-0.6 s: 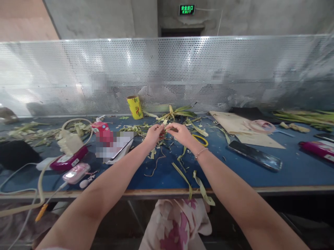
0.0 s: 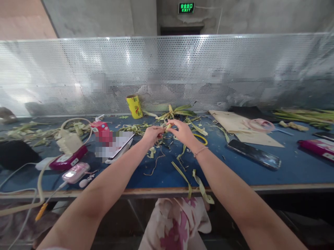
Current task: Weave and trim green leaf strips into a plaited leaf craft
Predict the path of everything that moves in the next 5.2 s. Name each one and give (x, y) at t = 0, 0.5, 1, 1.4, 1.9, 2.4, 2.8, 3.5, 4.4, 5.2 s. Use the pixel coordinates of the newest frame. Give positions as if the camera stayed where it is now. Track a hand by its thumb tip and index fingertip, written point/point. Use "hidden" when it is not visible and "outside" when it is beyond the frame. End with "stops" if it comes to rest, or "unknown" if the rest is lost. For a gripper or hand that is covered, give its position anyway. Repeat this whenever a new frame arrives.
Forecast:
left hand: (168, 129)/(164, 130) (168, 129)/(166, 134) (168, 133)/(169, 134) (167, 131)/(166, 132) (168, 130)/(165, 133) (167, 130)/(166, 133) (166, 130)/(165, 133) (171, 132)/(170, 134) (168, 129)/(166, 136) (170, 129)/(169, 132)
right hand: (168, 129)/(165, 125) (168, 130)/(165, 129) (168, 130)/(167, 128) (169, 128)/(171, 126) (169, 127)/(172, 125) (171, 128)/(170, 128) (173, 127)/(174, 129) (169, 127)/(170, 127) (172, 125)/(173, 124) (168, 125)/(166, 128)

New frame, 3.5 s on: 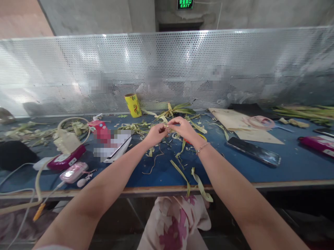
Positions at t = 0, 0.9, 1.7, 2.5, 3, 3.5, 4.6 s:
left hand: (170, 131)/(169, 132) (166, 127)/(164, 134) (168, 127)/(168, 130) (168, 127)/(167, 127) (167, 125)/(165, 125) stops

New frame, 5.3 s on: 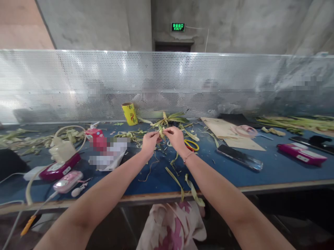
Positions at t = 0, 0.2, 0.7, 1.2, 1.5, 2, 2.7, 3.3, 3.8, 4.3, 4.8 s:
pale green woven leaf piece: (161, 133) (162, 133) (162, 133) (163, 132) (164, 134) (164, 134) (163, 135) (164, 136) (164, 137) (165, 137) (167, 139)
left hand: (162, 133)/(162, 134) (163, 133)/(161, 133) (162, 131)/(160, 130) (164, 133)/(161, 131) (165, 134)/(161, 132) (165, 134)/(162, 132) (164, 133)/(162, 131) (165, 134)/(163, 131) (166, 135)/(164, 133) (166, 135)/(163, 134) (168, 137)/(166, 135)

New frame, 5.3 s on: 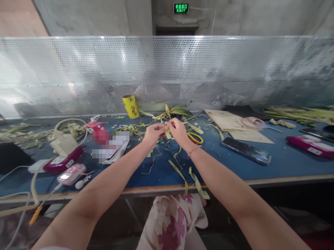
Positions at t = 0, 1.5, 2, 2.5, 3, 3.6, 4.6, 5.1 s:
pale green woven leaf piece: (168, 131) (162, 125) (162, 125) (166, 125) (162, 124) (165, 126) (159, 127) (165, 123)
left hand: (170, 127)/(167, 128) (159, 122)/(157, 124) (156, 120)/(156, 125) (160, 119)/(159, 124) (152, 117)/(152, 122) (159, 118)/(158, 126) (155, 122)/(156, 127) (163, 122)/(162, 126)
right hand: (167, 122)/(170, 126) (164, 121)/(168, 126) (165, 120)/(170, 124) (171, 117)/(175, 122) (167, 118)/(171, 123) (166, 120)/(169, 126) (160, 125)/(164, 131) (167, 119)/(169, 125)

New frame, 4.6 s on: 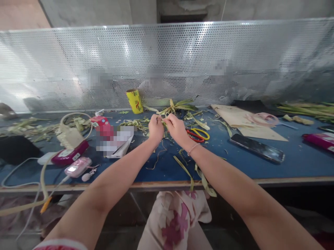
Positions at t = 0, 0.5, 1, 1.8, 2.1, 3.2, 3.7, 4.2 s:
pale green woven leaf piece: (163, 122) (169, 118) (165, 119) (162, 120) (167, 121) (173, 121) (169, 119) (167, 118)
left hand: (159, 117)/(160, 121) (167, 116)/(167, 120) (160, 113)/(160, 120) (157, 113)/(157, 121) (160, 114)/(161, 120) (174, 123)/(175, 119) (168, 115)/(168, 118) (166, 114)/(168, 116)
right hand: (164, 120)/(169, 126) (172, 113)/(174, 120) (168, 116)/(172, 122) (165, 118)/(170, 123) (173, 115)/(175, 120) (174, 115)/(176, 120) (172, 117)/(174, 122) (172, 118)/(173, 122)

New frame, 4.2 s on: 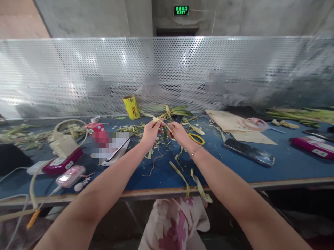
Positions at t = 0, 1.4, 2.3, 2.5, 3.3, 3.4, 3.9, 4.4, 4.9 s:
left hand: (162, 120)/(164, 123) (165, 123)/(161, 125) (164, 127)/(164, 127) (163, 126)/(165, 128) (166, 128)/(165, 127) (168, 129)/(165, 127) (166, 127)/(162, 128) (168, 128)/(163, 126) (170, 129)/(168, 126)
right hand: (168, 124)/(169, 128) (166, 128)/(161, 130) (166, 125)/(167, 126) (167, 123)/(168, 126) (167, 122)/(169, 126) (167, 122)/(169, 127) (169, 119)/(169, 123) (168, 123)/(169, 122) (170, 121)/(170, 120)

